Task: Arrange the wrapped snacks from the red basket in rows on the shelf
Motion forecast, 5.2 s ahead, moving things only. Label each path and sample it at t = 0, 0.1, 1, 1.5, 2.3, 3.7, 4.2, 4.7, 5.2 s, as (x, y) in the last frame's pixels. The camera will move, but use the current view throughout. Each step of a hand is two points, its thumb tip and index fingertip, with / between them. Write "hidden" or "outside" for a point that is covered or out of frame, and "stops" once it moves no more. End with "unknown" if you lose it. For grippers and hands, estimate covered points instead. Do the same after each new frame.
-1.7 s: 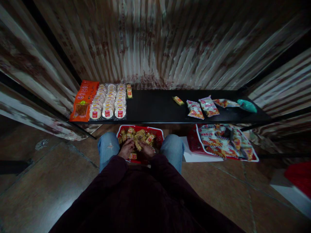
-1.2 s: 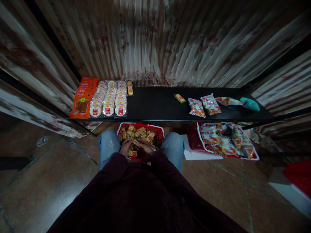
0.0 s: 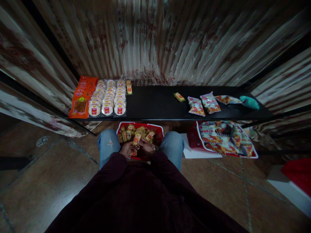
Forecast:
small yellow wrapped snack with red label: (137, 139) (136, 139) (136, 140) (135, 138) (135, 139) (139, 137) (140, 137) (139, 135) (137, 127)
left hand: (135, 142)/(134, 144) (135, 143)/(134, 145) (137, 141)/(136, 140) (138, 142)/(137, 142) (136, 142)/(135, 140) (136, 142)/(137, 137) (138, 142)/(137, 139) (138, 140)/(136, 137) (136, 132)/(134, 130)
right hand: (137, 142)/(138, 141) (137, 142)/(137, 140) (137, 142)/(141, 140) (137, 142)/(138, 140) (137, 143)/(137, 140) (137, 141)/(137, 137) (139, 140)/(139, 136) (138, 139)/(137, 138) (138, 133)/(139, 126)

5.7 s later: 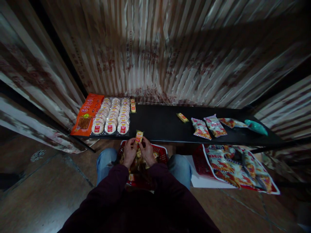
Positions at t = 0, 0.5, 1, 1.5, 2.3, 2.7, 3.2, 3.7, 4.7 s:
small yellow wrapped snack with red label: (139, 137) (138, 129) (137, 123) (136, 117) (134, 112) stops
left hand: (137, 144)/(137, 140) (135, 136)/(137, 131) (135, 129)/(136, 125) (136, 122)/(137, 120) (137, 118)/(136, 116) (137, 118)/(136, 116) (136, 118)/(135, 115) (136, 117)/(134, 114) (145, 131)/(146, 128)
right hand: (140, 143)/(140, 137) (140, 134)/(140, 129) (139, 128)/(139, 124) (138, 122)/(138, 118) (136, 118)/(136, 114) (137, 117)/(136, 113) (135, 114)/(136, 109) (135, 113)/(135, 109) (147, 127)/(143, 125)

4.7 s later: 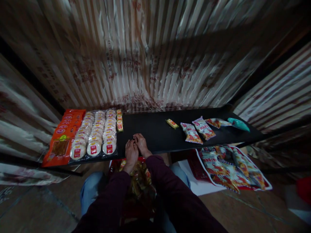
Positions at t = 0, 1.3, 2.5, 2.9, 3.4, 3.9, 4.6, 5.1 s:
left hand: (134, 145)/(136, 141) (131, 195)/(133, 185) (126, 192)/(130, 181) (127, 194)/(130, 182) (126, 186)/(124, 181) (124, 182)/(125, 181) (128, 187)/(125, 185) (128, 186)/(127, 181)
right hand: (137, 139)/(132, 137) (136, 184)/(133, 176) (135, 182)/(133, 178) (136, 182)/(133, 177) (135, 182)/(134, 177) (132, 187)/(132, 182) (134, 183)/(134, 180) (135, 186)/(135, 181)

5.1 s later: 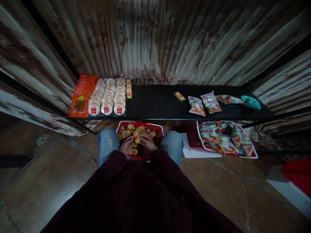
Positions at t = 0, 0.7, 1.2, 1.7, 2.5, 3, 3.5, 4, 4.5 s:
small yellow wrapped snack with red label: (137, 138) (134, 139) (133, 138) (134, 139) (135, 136) (136, 138) (137, 137) (137, 131) (136, 121)
left hand: (134, 139)/(134, 136) (136, 140)/(134, 139) (134, 140)/(133, 138) (134, 140)/(133, 138) (134, 140)/(133, 135) (136, 140)/(134, 138) (137, 141)/(134, 139) (136, 135)/(134, 134) (135, 126)/(133, 125)
right hand: (140, 138)/(140, 137) (138, 140)/(137, 137) (139, 139)/(138, 136) (139, 139)/(137, 137) (136, 141)/(137, 138) (136, 141)/(136, 138) (137, 141)/(135, 136) (139, 135)/(138, 129) (138, 126)/(137, 120)

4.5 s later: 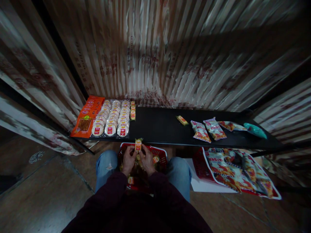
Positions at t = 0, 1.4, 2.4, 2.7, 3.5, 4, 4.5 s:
small yellow wrapped snack with red label: (138, 145) (136, 123) (133, 118) stops
left hand: (137, 151)/(135, 149) (137, 129)/(137, 125) (137, 126)/(137, 122) (137, 126)/(137, 121) (136, 128)/(137, 119) stops
right hand: (140, 151)/(139, 144) (138, 127)/(137, 123) (137, 124)/(135, 121) (137, 123)/(136, 118) (139, 110)/(137, 110) (139, 110)/(137, 109) (140, 108)/(139, 107)

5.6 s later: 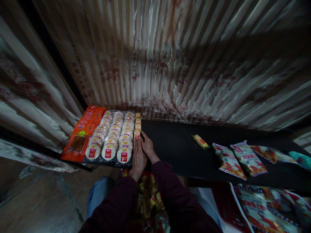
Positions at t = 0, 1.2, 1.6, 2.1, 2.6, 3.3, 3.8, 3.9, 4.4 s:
small yellow wrapped snack with red label: hidden hidden hidden hidden hidden (149, 202) (145, 208) (145, 207) (142, 200)
left hand: (140, 153)/(141, 139) (144, 158)/(148, 150) (140, 183)/(145, 171) (138, 217)/(142, 199) (140, 222)/(146, 210) (143, 215)/(142, 206) (144, 218)/(142, 206) (144, 217)/(142, 205) (141, 210)/(139, 201)
right hand: (140, 137)/(140, 131) (146, 152)/(143, 145) (146, 175)/(140, 166) (145, 202)/(142, 191) (143, 210)/(141, 198) (150, 198)/(148, 193) (148, 199)/(146, 193) (147, 200)/(145, 194) (145, 205)/(144, 195)

